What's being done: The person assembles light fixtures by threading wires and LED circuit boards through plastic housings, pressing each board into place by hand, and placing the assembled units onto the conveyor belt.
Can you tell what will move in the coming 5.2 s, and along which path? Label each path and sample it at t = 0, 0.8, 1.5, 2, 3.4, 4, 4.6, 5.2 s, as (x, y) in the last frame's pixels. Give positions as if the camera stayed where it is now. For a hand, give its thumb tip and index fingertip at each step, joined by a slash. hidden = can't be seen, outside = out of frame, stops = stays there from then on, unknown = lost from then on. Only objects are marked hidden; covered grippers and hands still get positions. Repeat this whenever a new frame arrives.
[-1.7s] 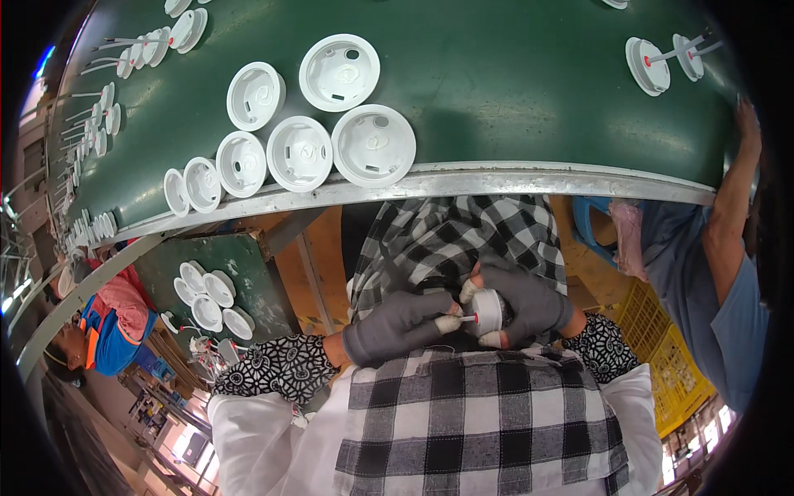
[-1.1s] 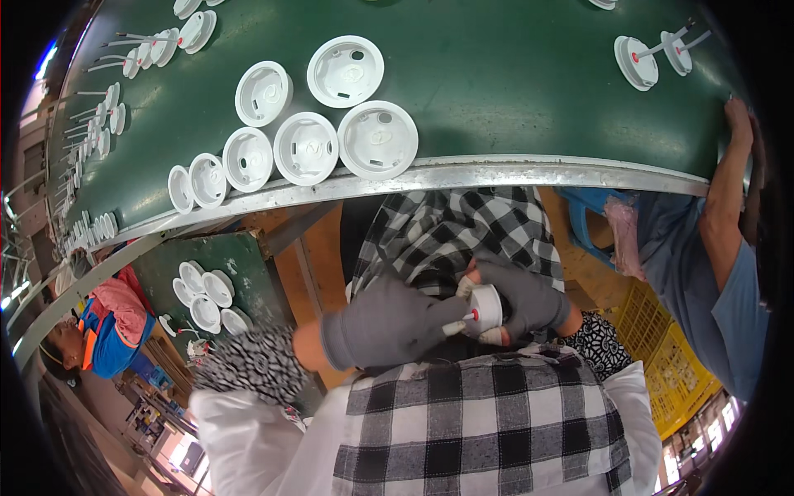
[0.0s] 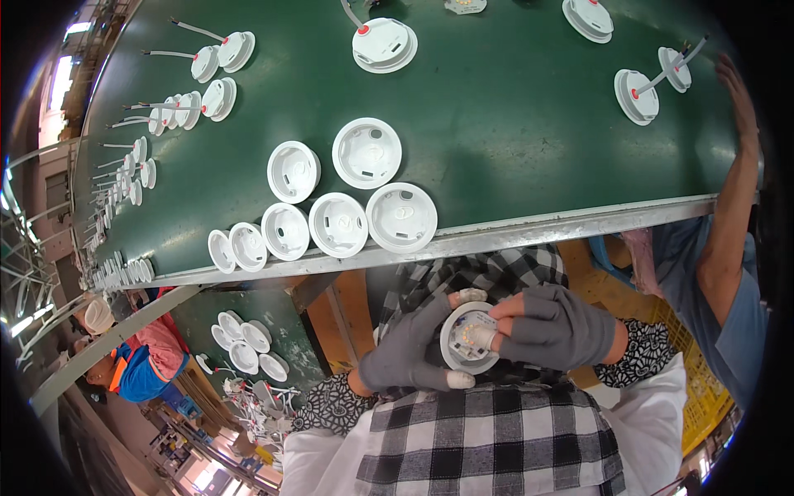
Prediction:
white light fixture with wire: (471, 337) (454, 341) (433, 328) (431, 335) (422, 334) (426, 336) (600, 141) (625, 145)
round white plastic housing: (401, 217) (401, 217) (401, 217) (401, 217) (401, 217) (401, 217) (450, 216) (514, 215)
round white plastic housing: (285, 231) (285, 231) (285, 231) (285, 231) (285, 231) (285, 231) (285, 231) (387, 210)
round white plastic housing: (247, 246) (247, 246) (247, 246) (247, 246) (247, 246) (247, 246) (247, 246) (293, 247)
left hand: (469, 384)/(470, 292) (459, 385)/(463, 300) (434, 324)/(437, 293) (453, 381)/(432, 297) (449, 374)/(425, 298) (453, 365)/(432, 297) (527, 260)/(516, 184) (369, 197)/(379, 173)
right hand: (507, 349)/(491, 333) (495, 361)/(478, 350) (455, 338)/(446, 316) (444, 328)/(437, 309) (423, 337)/(417, 314) (429, 330)/(422, 302) (630, 170)/(626, 143) (565, 215)/(556, 181)

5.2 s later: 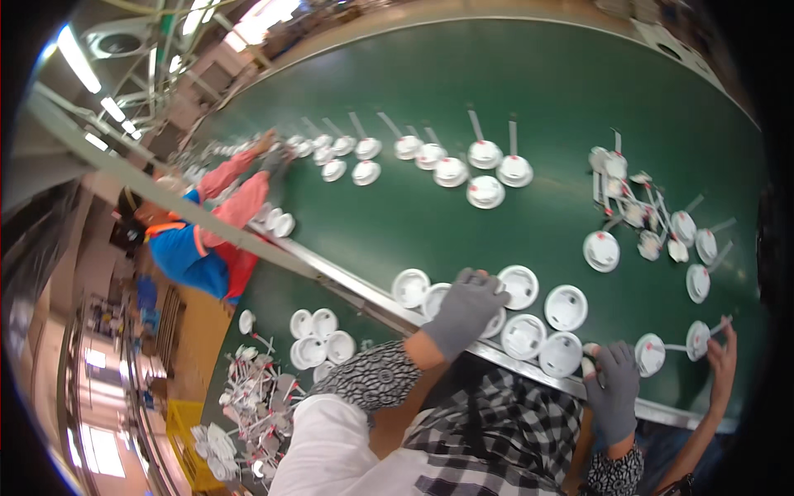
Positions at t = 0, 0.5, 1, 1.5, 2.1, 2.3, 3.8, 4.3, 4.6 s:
white light fixture with wire: (602, 250) (602, 250) (602, 250) (621, 236) (670, 293) (693, 296) stops
white light fixture with wire: (485, 191) (485, 191) (485, 191) (485, 191) (485, 191) (485, 191) (490, 179) (594, 210) (640, 241)
round white plastic housing: (561, 355) (524, 339) (406, 287) (401, 282) (394, 274) stops
round white plastic housing: (566, 308) (525, 289) (403, 251) (399, 245) (394, 238) stops
round white plastic housing: (524, 336) (491, 321) (381, 274) (366, 260) stops
round white plastic housing: (517, 286) (475, 269) (384, 239) (364, 234) stops
round white plastic housing: (491, 320) (455, 303) (354, 261) (340, 248) stops
round white plastic housing: (411, 288) (391, 276) (376, 221) (362, 208) stops
bunch of wired LED boards: (635, 205) (635, 205) (635, 205) (635, 205) (604, 217) (554, 249) (445, 227) (431, 202) (440, 211)
left hand: (487, 306)/(501, 297) (447, 294)/(462, 285) (352, 235)/(363, 226) (612, 187)/(620, 160) (615, 257)/(628, 235) (555, 289)/(577, 267) (457, 272)/(471, 248) (443, 242)/(450, 231) (482, 204)/(491, 194)
right hand: (587, 369)/(591, 347) (530, 340)/(553, 292) (412, 275)/(417, 234) (591, 243)/(612, 235) (659, 310)/(665, 300) (688, 305)/(704, 291) (486, 194)/(500, 158) (593, 201)/(597, 196) (644, 240)/(668, 221)

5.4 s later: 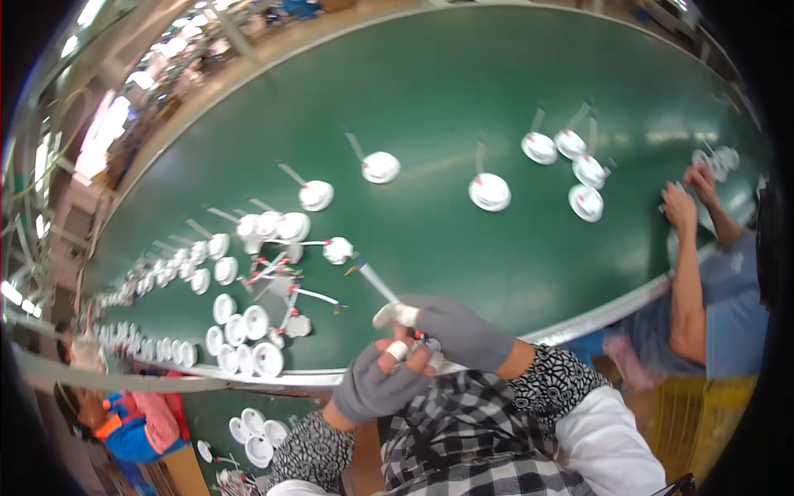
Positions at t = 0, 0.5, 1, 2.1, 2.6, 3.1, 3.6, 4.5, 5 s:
round white plastic housing: (254, 322) (254, 322) (254, 322) (254, 322) (268, 317) (371, 328) (468, 362) (412, 376) (428, 389)
LED board with wire: (424, 350) (500, 362) (514, 390) (479, 371) (498, 312) (504, 293) (513, 315) (490, 377) (435, 389)
left hand: (411, 367)/(428, 364) (435, 380)/(424, 368) (419, 423)/(427, 409) (440, 411)/(446, 429) (261, 322)/(261, 299) (344, 327)/(341, 302) (470, 400)/(465, 338) (431, 391)/(397, 356) (434, 403)/(410, 366)
right hand: (410, 304)/(389, 318) (490, 368)/(482, 366) (500, 401)/(499, 408) (472, 364)/(474, 375) (498, 298)/(498, 316) (508, 282)/(496, 290) (520, 314)/(498, 315) (482, 388)/(485, 378) (444, 403)/(437, 377)

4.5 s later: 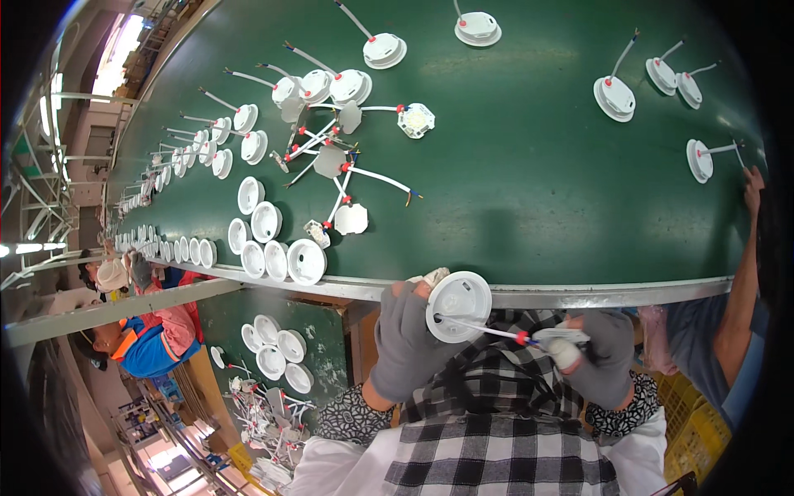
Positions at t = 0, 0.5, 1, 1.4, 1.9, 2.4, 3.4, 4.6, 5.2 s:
round white plastic housing: (458, 306) (476, 325) (473, 329) (472, 344) (467, 352) (498, 366) (485, 387) (476, 398) (468, 390)
LED board with wire: (558, 337) (489, 337) (473, 338) (476, 351) (468, 361) (475, 370) (488, 387) (472, 399) (468, 389)
left hand: (475, 327)/(443, 279) (477, 342)/(459, 296) (476, 358)/(462, 294) (439, 364)/(447, 326) (429, 363)/(437, 344) (472, 389)/(473, 373) (483, 418)/(483, 353) (471, 422)/(485, 371) (469, 385)/(480, 363)
right hand: (547, 350)/(551, 336) (496, 359)/(493, 320) (474, 382)/(500, 296) (471, 383)/(498, 304) (480, 392)/(500, 320) (484, 404)/(485, 340) (488, 413)/(490, 351) (495, 410)/(481, 401) (477, 410)/(478, 378)

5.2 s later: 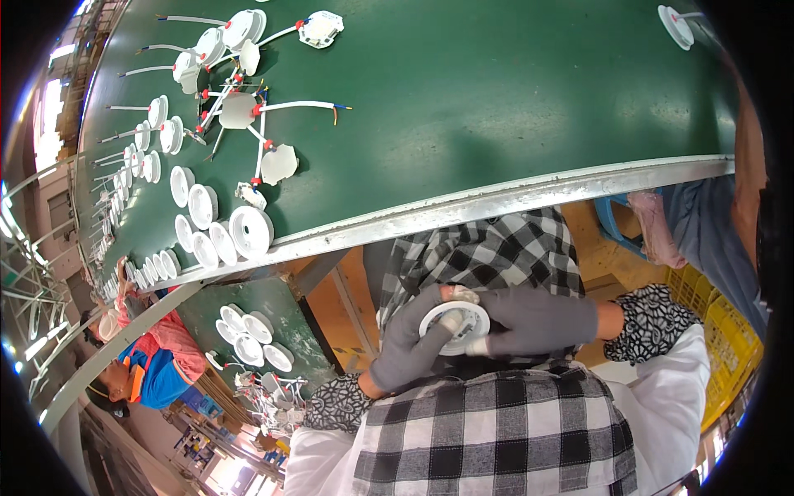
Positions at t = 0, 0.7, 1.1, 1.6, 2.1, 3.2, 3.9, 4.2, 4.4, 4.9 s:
round white plastic housing: (454, 327) (458, 323) (463, 329) (498, 304) (554, 0) stops
round white plastic housing: (182, 186) (182, 186) (182, 186) (182, 186) (182, 186) (182, 186) (182, 186) (182, 186) (201, 182) (410, 179)
LED board with wire: (320, 29) (320, 29) (320, 29) (320, 29) (320, 29) (482, 207) (521, 155) (613, 108) (555, 119) (507, 150)
left hand: (456, 322)/(463, 292) (479, 370)/(466, 291) (480, 366)/(466, 292) (466, 343)/(438, 257) (307, 62)/(298, 32) (441, 245)/(452, 255) (388, 246)/(375, 227) (235, 223)/(234, 206) (191, 187)/(188, 182) (361, 176)/(357, 153)
right hand: (472, 349)/(467, 310) (458, 322)/(455, 310) (460, 331)/(452, 312) (503, 302)/(493, 282) (596, 48)/(581, 9) (475, 200)/(477, 225) (529, 148)/(523, 182) (610, 102)/(592, 101) (567, 109)/(553, 120) (511, 159)/(486, 118)

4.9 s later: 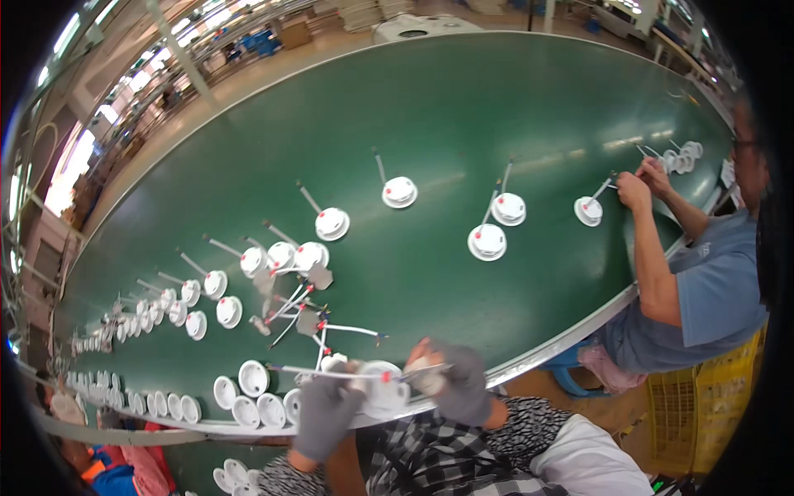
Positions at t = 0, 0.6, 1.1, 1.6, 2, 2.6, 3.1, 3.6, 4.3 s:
round white plastic housing: (380, 388) (431, 417) (381, 416) (391, 447) (398, 466) (412, 432) (415, 433) (403, 440) (423, 438)
LED board with wire: (426, 373) (475, 380) (488, 408) (511, 381) (467, 416) (418, 435) (416, 435) (411, 445) (435, 431)
left hand: (351, 385)/(348, 371) (443, 442)/(412, 400) (404, 428)/(359, 397) (395, 475)/(391, 421) (382, 495)/(413, 449) (392, 451)/(413, 409) (418, 458)/(394, 408) (410, 469)/(387, 423) (419, 463)/(417, 448)
right hand: (426, 378)/(416, 359) (473, 393)/(467, 371) (482, 416)/(484, 412) (505, 396)/(513, 386) (485, 435)/(485, 419) (429, 454)/(425, 444) (430, 445)/(419, 427) (419, 459)/(412, 425) (434, 466)/(419, 420)

